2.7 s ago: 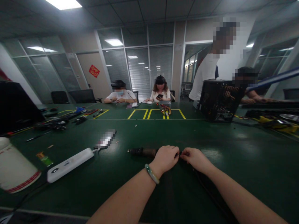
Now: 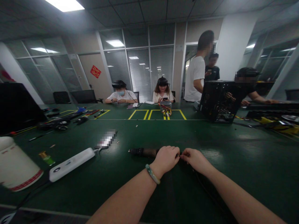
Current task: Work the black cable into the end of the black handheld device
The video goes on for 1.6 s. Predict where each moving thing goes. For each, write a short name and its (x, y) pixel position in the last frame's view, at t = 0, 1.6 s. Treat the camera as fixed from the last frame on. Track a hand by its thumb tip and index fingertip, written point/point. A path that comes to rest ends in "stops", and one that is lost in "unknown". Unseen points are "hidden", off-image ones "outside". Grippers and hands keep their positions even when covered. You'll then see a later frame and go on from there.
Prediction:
right hand: (182, 156)/(183, 159) (181, 155)/(177, 155)

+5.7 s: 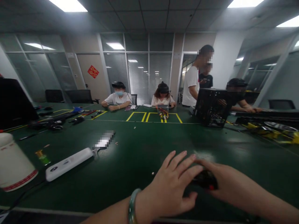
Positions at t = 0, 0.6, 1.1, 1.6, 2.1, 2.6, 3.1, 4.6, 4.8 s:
black handheld electric screwdriver: (195, 176) (156, 150) (153, 149) (152, 149) (154, 148) (153, 153) (153, 157) (153, 149) (154, 150)
black cable: hidden (201, 189) (221, 190) (195, 184) (195, 188) (201, 189) (198, 190) (190, 176) (190, 175)
left hand: (193, 196)/(198, 167) (168, 157)/(168, 141) (168, 156)/(169, 147) (169, 152)/(169, 142) (174, 153)/(173, 144) (177, 151)/(174, 152) (177, 158)/(176, 155) (174, 152)/(173, 151) (175, 153)/(174, 152)

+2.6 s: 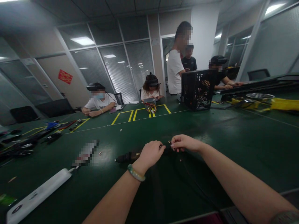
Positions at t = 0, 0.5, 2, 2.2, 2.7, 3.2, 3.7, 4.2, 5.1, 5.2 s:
black handheld electric screwdriver: (140, 155) (140, 159) (140, 150) (141, 150) (140, 149) (141, 148) stops
black cable: (192, 181) (189, 183) (182, 168) (182, 167) (183, 169) (180, 167) (176, 162) (177, 163) stops
left hand: (165, 145)/(163, 147) (166, 153)/(165, 150) (163, 147)/(162, 146) (164, 148)/(163, 147) (164, 148)/(162, 146) (164, 147)/(162, 145) (162, 145)/(162, 144) stops
right hand: (172, 146)/(173, 146) (171, 154)/(172, 153) (167, 144)/(166, 146) (168, 146)/(167, 148) (166, 145)/(164, 143) (167, 145)/(166, 146) stops

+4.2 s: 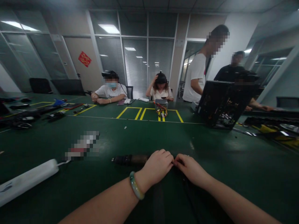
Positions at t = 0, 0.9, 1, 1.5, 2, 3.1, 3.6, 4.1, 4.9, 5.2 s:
black cable: (190, 198) (191, 199) (191, 201) (196, 211) (196, 206) (190, 196) (190, 193) stops

